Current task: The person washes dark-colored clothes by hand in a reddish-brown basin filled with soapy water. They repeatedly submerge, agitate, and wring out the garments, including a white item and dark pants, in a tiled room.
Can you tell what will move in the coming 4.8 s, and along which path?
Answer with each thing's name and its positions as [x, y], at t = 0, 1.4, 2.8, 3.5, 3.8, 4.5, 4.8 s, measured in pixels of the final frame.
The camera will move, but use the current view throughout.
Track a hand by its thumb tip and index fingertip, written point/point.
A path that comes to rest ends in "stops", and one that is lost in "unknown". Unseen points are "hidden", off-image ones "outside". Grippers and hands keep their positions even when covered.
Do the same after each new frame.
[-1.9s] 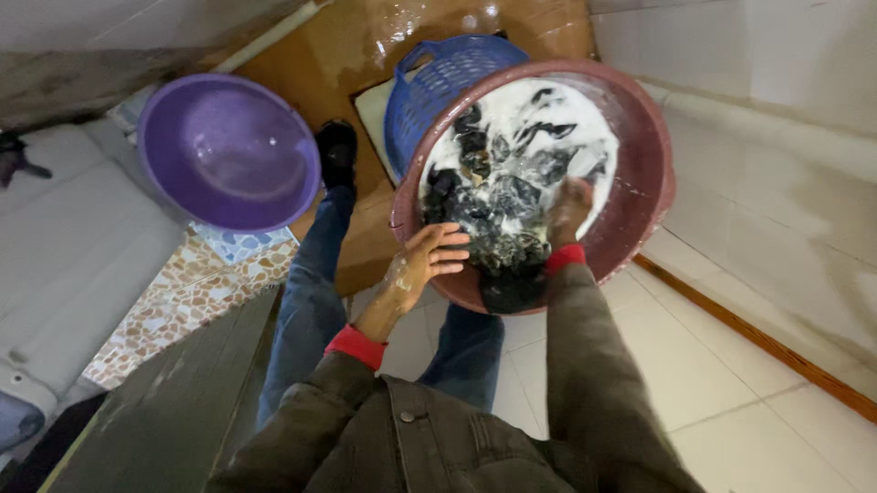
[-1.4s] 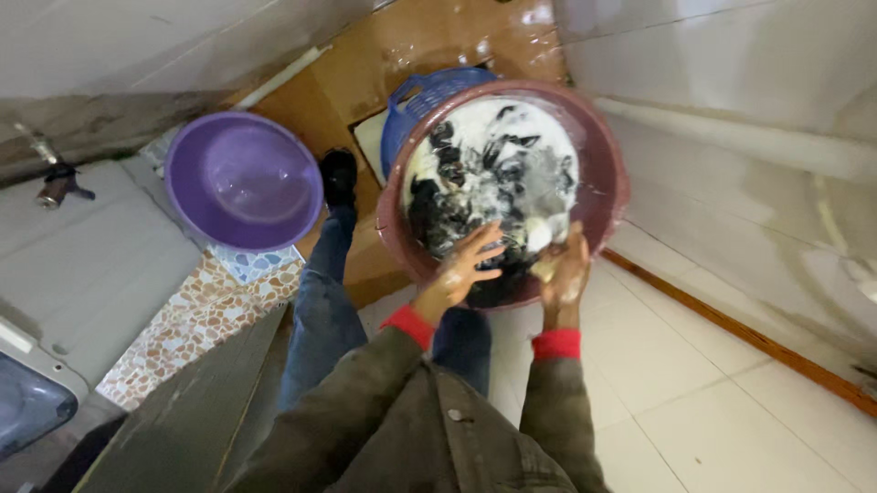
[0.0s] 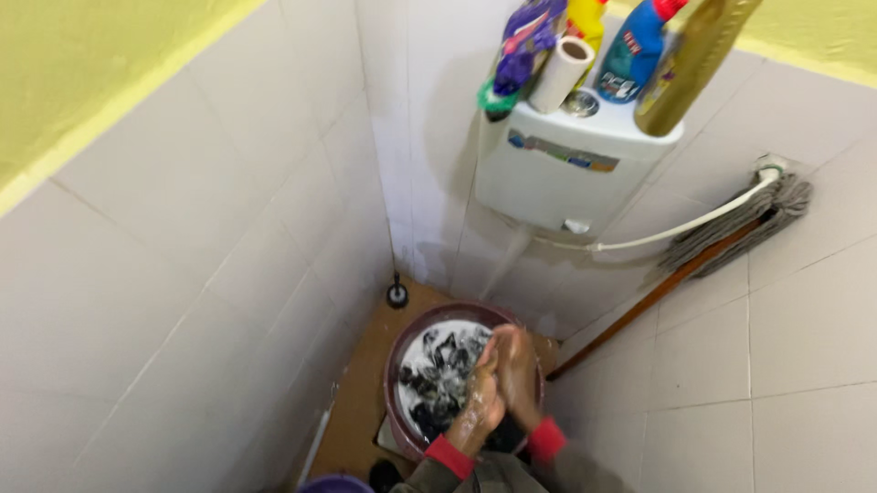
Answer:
small white sock: hidden [503, 323] [512, 378] [500, 366] [492, 347] [505, 357] [499, 365]
left hand: [492, 351]/[500, 339] [487, 329]/[503, 323] [503, 362]/[511, 358] [488, 354]/[501, 354] [483, 339]/[491, 333] [499, 343]/[507, 344] [501, 342]/[509, 345]
right hand: [506, 335]/[498, 328] [493, 342]/[486, 322] [513, 342]/[500, 343] [512, 341]/[509, 349] [482, 363]/[482, 360] [517, 327]/[509, 336] [516, 330]/[506, 327]

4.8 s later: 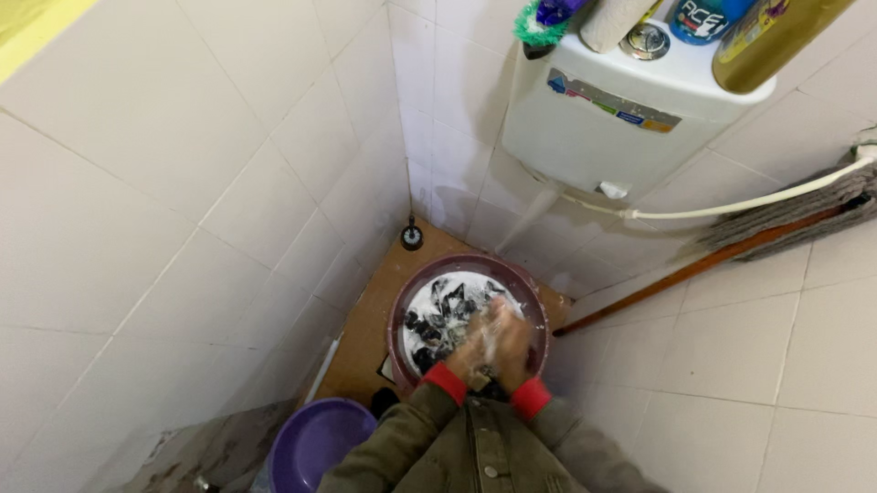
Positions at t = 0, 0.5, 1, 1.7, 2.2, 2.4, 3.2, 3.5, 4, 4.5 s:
small white sock: [493, 333] [512, 328] [512, 313] [499, 320] [491, 325] [487, 327] [525, 310] [510, 305] [503, 309] [511, 316]
left hand: [498, 308]/[507, 311] [499, 306]/[511, 311] [479, 308]/[481, 308] [480, 286]/[497, 282] [497, 293]/[506, 288] [497, 299]/[504, 294] [469, 302]/[481, 297] [481, 299]/[489, 291] [488, 314]/[486, 299] [510, 318]/[510, 310]
right hand: [513, 299]/[504, 295] [537, 289]/[531, 309] [548, 317]/[548, 308] [485, 320]/[478, 318] [519, 275]/[509, 294] [518, 284]/[509, 293] [588, 295]/[567, 312] [551, 303]/[550, 304] [524, 305]/[526, 303] [526, 310]/[510, 303]

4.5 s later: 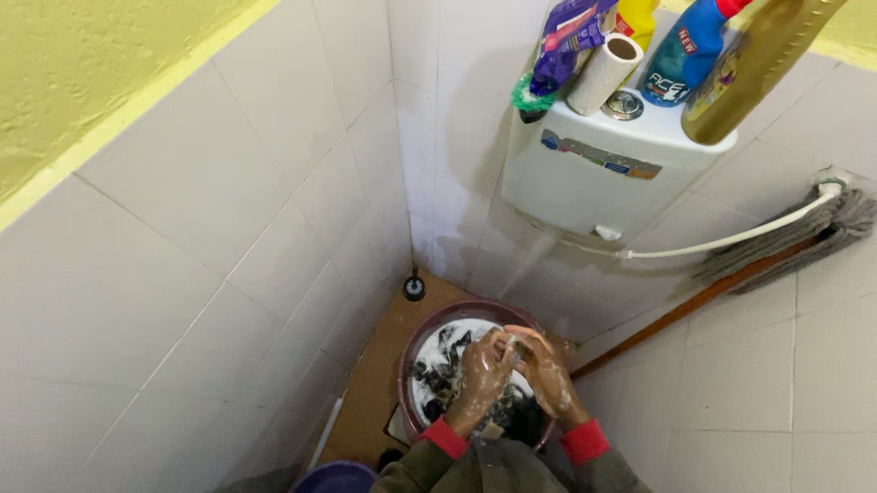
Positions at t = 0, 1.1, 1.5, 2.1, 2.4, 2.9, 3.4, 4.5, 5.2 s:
small white sock: [513, 348] [531, 327] [512, 340] [513, 351] [501, 357] [495, 360] [510, 341] [520, 353] [514, 351]
left hand: [512, 349]/[511, 342] [485, 334]/[495, 324] [513, 333]/[518, 336] [507, 332]/[512, 337] [505, 331]/[510, 335] [506, 335]/[512, 339] [461, 337]/[478, 338] [501, 355]/[502, 323] [503, 364]/[500, 328]
right hand: [527, 341]/[511, 335] [573, 317]/[560, 322] [498, 349]/[498, 352] [525, 323]/[520, 319] [514, 328]/[514, 317] [510, 333]/[509, 342] [553, 317]/[546, 336] [533, 346]/[508, 347] [536, 344]/[519, 337]

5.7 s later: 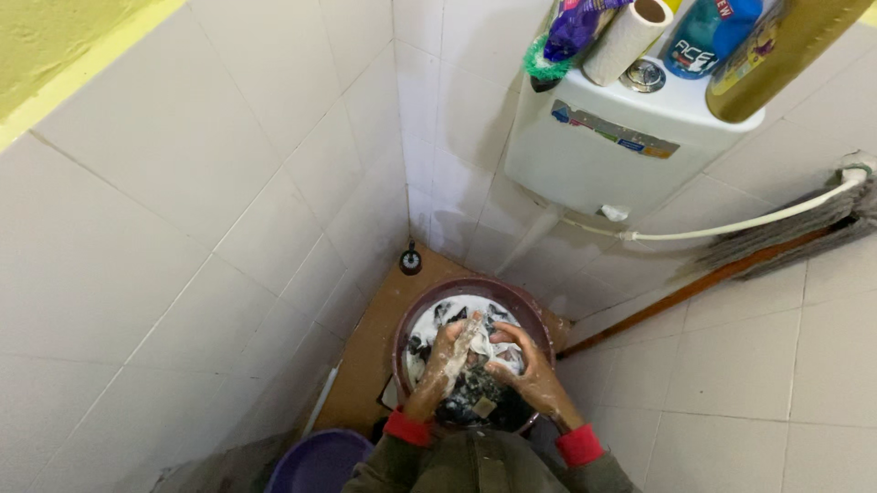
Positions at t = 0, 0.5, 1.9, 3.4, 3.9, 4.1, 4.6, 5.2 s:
small white sock: [493, 348] [484, 336] [487, 344] [508, 341] [506, 342] [495, 334] [498, 329] [519, 322]
left hand: [476, 318]/[480, 342] [481, 316]/[479, 338] [481, 318]/[473, 334] [495, 314]/[509, 321] [491, 309]/[508, 316] [488, 305]/[507, 313] [484, 307]/[506, 317] [487, 322]/[513, 330]
right hand: [490, 363]/[494, 334] [495, 355]/[494, 345] [483, 377]/[479, 347] [518, 317]/[510, 320] [510, 317]/[510, 310] [503, 320]/[504, 314] [501, 310]/[508, 297] [519, 323]/[512, 309]

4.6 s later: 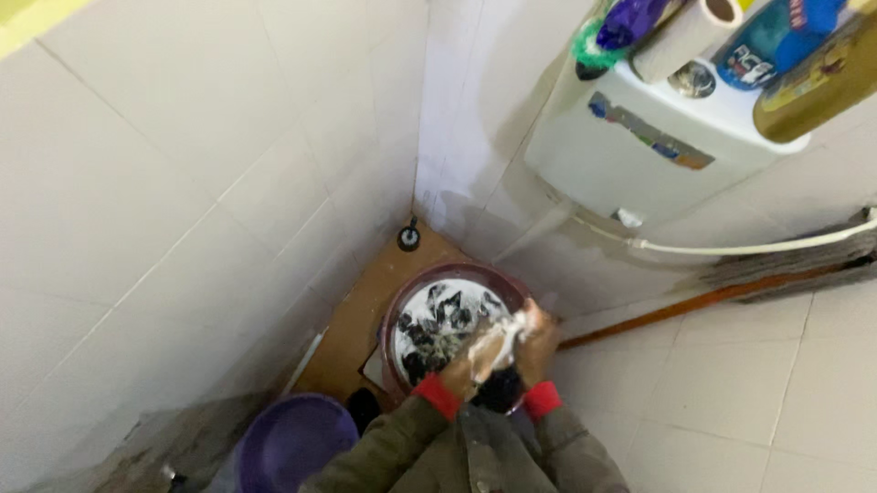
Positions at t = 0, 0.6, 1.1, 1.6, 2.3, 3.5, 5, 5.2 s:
small white sock: [504, 336] [529, 332] [515, 316] [519, 329] [518, 334] [512, 333] [531, 359] [538, 338]
left hand: [494, 311]/[514, 324] [496, 327]/[519, 338] [500, 323]/[507, 321] [497, 325]/[500, 324] [512, 317]/[518, 326] [518, 314]/[525, 317] [528, 352]/[538, 352] [527, 364]/[537, 365]
right hand: [512, 318]/[519, 305] [530, 333]/[524, 318] [510, 339]/[524, 317] [536, 331]/[531, 320] [528, 334]/[527, 329] [518, 336]/[520, 317] [545, 348]/[540, 335] [546, 348]/[548, 330]

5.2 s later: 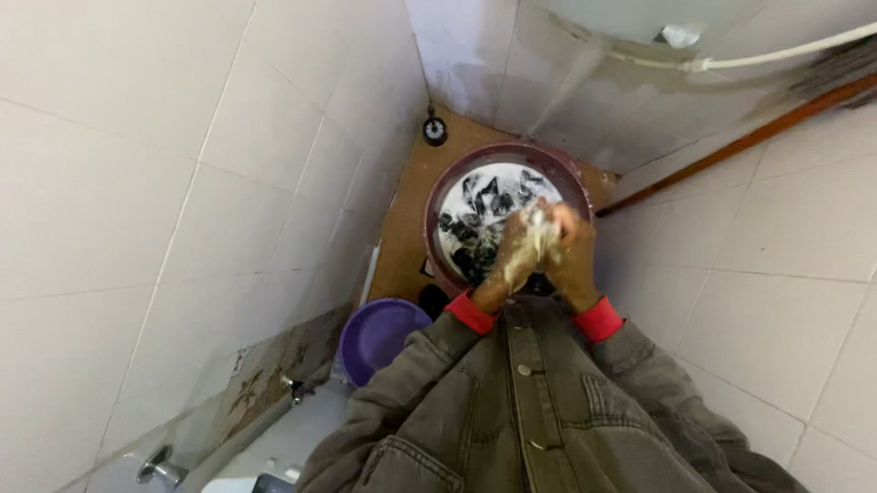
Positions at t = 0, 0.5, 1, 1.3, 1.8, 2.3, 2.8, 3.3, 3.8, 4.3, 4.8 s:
small white sock: [539, 233] [523, 246] [522, 255] [511, 255] [507, 251] [517, 240] [550, 244] [546, 240] [566, 253] [492, 304] hidden
tan bar of soap: [493, 306] [493, 306] [493, 306] [493, 306] [493, 306] [493, 306] [493, 306] [493, 306] [493, 306] [509, 285] [519, 314]
left hand: [532, 262]/[545, 260] [532, 242]/[546, 249] [523, 242]/[529, 241] [519, 240]/[528, 246] [521, 232]/[526, 240] [530, 234]/[537, 234] [525, 253]/[535, 238] [537, 260]/[543, 240] [445, 256]/[456, 248] [494, 299]/[494, 288] [485, 264]/[455, 259]
right hand: [548, 242]/[548, 221] [526, 251]/[529, 239] [528, 240]/[524, 226] [521, 247]/[519, 231] [515, 246]/[510, 236] [533, 236]/[524, 219] [569, 229]/[554, 226] [567, 229]/[546, 224] [575, 250]/[568, 237] [511, 291]/[513, 284] [529, 295]/[532, 294]

